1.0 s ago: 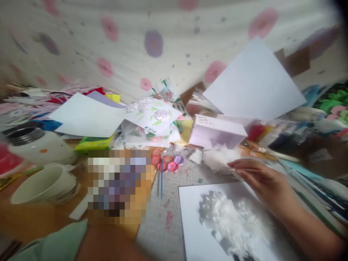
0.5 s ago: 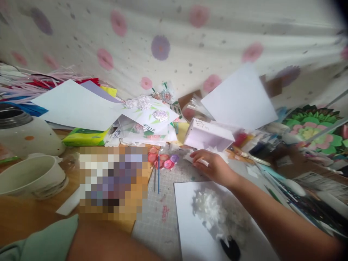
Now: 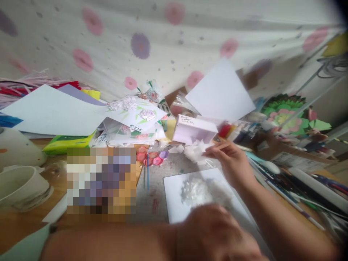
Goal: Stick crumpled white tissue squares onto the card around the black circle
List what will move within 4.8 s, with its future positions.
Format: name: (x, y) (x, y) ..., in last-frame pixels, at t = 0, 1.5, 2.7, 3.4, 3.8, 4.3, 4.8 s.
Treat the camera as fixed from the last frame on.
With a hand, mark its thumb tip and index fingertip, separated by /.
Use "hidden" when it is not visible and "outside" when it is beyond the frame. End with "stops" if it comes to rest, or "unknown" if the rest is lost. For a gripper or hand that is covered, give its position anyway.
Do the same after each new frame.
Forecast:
thin wooden stick: (213, 151) (239, 236) (263, 231) (275, 248) (264, 260) (243, 236) (239, 229)
white tissue square: (203, 151) (220, 220) (211, 212) (222, 216) (225, 232) (222, 234) (221, 225)
left hand: outside (203, 222)/(203, 226) (202, 221)/(197, 221) (221, 219)/(215, 213) (212, 233)/(216, 241) (209, 239)/(208, 246) (208, 227)/(207, 236)
right hand: (214, 148)/(216, 152) (243, 241)/(242, 243) (261, 228)/(262, 235) (270, 251)/(268, 248) (256, 260)/(255, 259) (238, 236)/(236, 238) (229, 230)/(229, 231)

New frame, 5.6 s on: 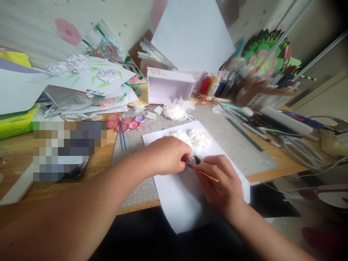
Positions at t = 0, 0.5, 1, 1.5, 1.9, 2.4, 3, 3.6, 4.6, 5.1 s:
thin wooden stick: (206, 174) (214, 172) (212, 176) (205, 179) (212, 172) (207, 168) (244, 155) (238, 159) (259, 182) (254, 163)
white card with black circle and tissue tufts: (192, 173) (192, 173) (192, 173) (192, 173) (192, 173) (192, 173) (192, 173) (192, 173) (195, 175) (176, 175)
left hand: (181, 163)/(183, 167) (178, 161)/(181, 165) (178, 162)/(181, 165) (183, 168)/(193, 167) (183, 167)/(187, 169) (179, 161)/(184, 164) (187, 161)/(196, 164) (191, 176)/(191, 156) (178, 225)/(190, 187) (149, 222)/(168, 188)
right hand: (200, 171)/(195, 170) (206, 170)/(201, 168) (205, 172)/(200, 169) (198, 176)/(191, 173) (208, 173)/(203, 172) (202, 167)/(195, 167) (238, 152)/(235, 152) (237, 158)/(230, 160) (259, 183)/(251, 183) unknown

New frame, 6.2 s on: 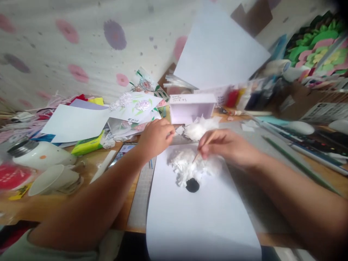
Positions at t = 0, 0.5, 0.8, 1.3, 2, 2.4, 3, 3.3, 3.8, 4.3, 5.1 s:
thin wooden stick: (200, 150) (193, 159) (194, 158) (195, 161) (194, 158) (207, 128) (205, 128) (201, 131) (204, 131) (202, 164) (200, 155)
white tissue square: (179, 131) (183, 186) (192, 182) (193, 179) (194, 177) (190, 174) (190, 174) (190, 174) hidden hidden hidden
white tissue square: hidden hidden hidden hidden hidden hidden hidden (194, 135) (187, 145) (195, 205) (195, 181)
left hand: (171, 134)/(172, 137) (179, 182)/(182, 188) (185, 178)/(188, 184) (187, 172)/(185, 176) (183, 185)/(187, 191) (180, 178)/(179, 182) (181, 175)/(173, 177) (181, 173)/(174, 176) (182, 154)/(184, 138) (188, 199)/(185, 204) (190, 176)/(181, 180)
right hand: (203, 150)/(206, 152) (190, 168)/(191, 171) (190, 167)/(192, 170) (193, 168)/(196, 172) (192, 163)/(195, 167) (199, 133)/(200, 137) (201, 129)/(200, 132) (197, 131)/(196, 134) (201, 133)/(202, 137) (200, 170)/(205, 172) (195, 161)/(200, 164)

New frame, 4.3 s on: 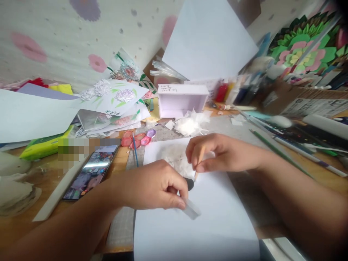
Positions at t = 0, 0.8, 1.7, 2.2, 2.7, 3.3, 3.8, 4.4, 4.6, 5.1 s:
thin wooden stick: (199, 162) (197, 152) (188, 158) (191, 149) (199, 148) (193, 147) (199, 128) (200, 123) (204, 117) (201, 123)
white tissue square: (191, 210) (188, 180) (190, 178) (190, 171) (190, 170) (190, 170) (190, 170) hidden hidden hidden
white tissue square: hidden hidden hidden hidden hidden hidden (185, 130) (185, 130) (186, 133) (187, 138)
left hand: (184, 205)/(180, 211) (183, 176)/(174, 181) (181, 187)/(178, 191) (182, 186)/(189, 188) unknown
right hand: (198, 170)/(203, 172) (191, 160)/(196, 163) (186, 168)/(189, 171) (189, 152)/(195, 154) (195, 154)/(202, 156) (190, 151)/(194, 154) (194, 129)/(197, 133) (193, 127)/(192, 131) (200, 120)/(200, 125) (200, 124)/(201, 129)

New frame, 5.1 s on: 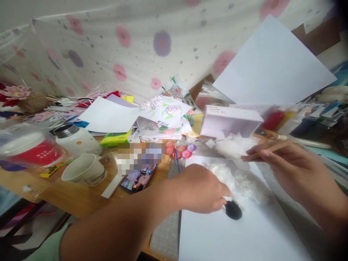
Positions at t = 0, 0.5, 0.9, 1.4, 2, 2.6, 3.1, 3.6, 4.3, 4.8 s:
thin wooden stick: (264, 152) (254, 189) (269, 179) (258, 198) (264, 191) (257, 184) (245, 188) (249, 185) (247, 185) (248, 182)
white tissue square: (241, 162) (236, 195) (241, 193) (236, 198) (239, 198) (232, 195) (234, 199) (237, 200) (238, 200) (239, 198)
left hand: (224, 201)/(219, 201) (220, 194)/(216, 200) (223, 196)/(221, 198) (221, 196)/(215, 199) (230, 203)/(216, 196) (227, 201)/(218, 195) (232, 208)/(214, 196) (231, 207)/(222, 196) (234, 199)/(219, 196) (235, 197)/(220, 194)
right hand: (263, 152)/(262, 158) (251, 196)/(258, 203) (267, 187)/(275, 190) (258, 207)/(265, 212) (265, 201)/(275, 204) (256, 194)/(263, 199) (242, 197)/(246, 201) (243, 189)/(250, 197) (242, 193)/(247, 199) (244, 187)/(251, 194)

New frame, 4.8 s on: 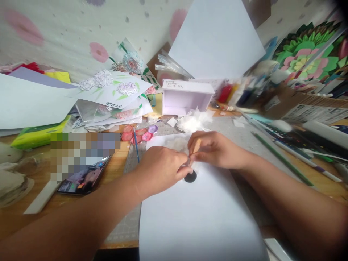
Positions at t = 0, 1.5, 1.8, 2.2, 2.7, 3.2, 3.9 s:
thin wooden stick: (195, 152) (214, 118) (213, 118) (214, 133) (202, 149) (197, 155) (200, 143)
white tissue square: hidden (202, 125) (201, 129) (196, 156) (193, 169) (192, 172) (196, 167)
left hand: (189, 167)/(178, 169) (175, 156)/(170, 165) (175, 151)/(178, 156) (189, 156)/(190, 141) (186, 166)/(186, 166) (187, 164)/(185, 165) (185, 171)/(197, 175)
right hand: (191, 157)/(197, 161) (204, 118)/(207, 122) (206, 116)/(209, 121) (212, 138)/(212, 141) (196, 156)/(203, 159) (194, 164)/(197, 167) (195, 146)/(205, 147)

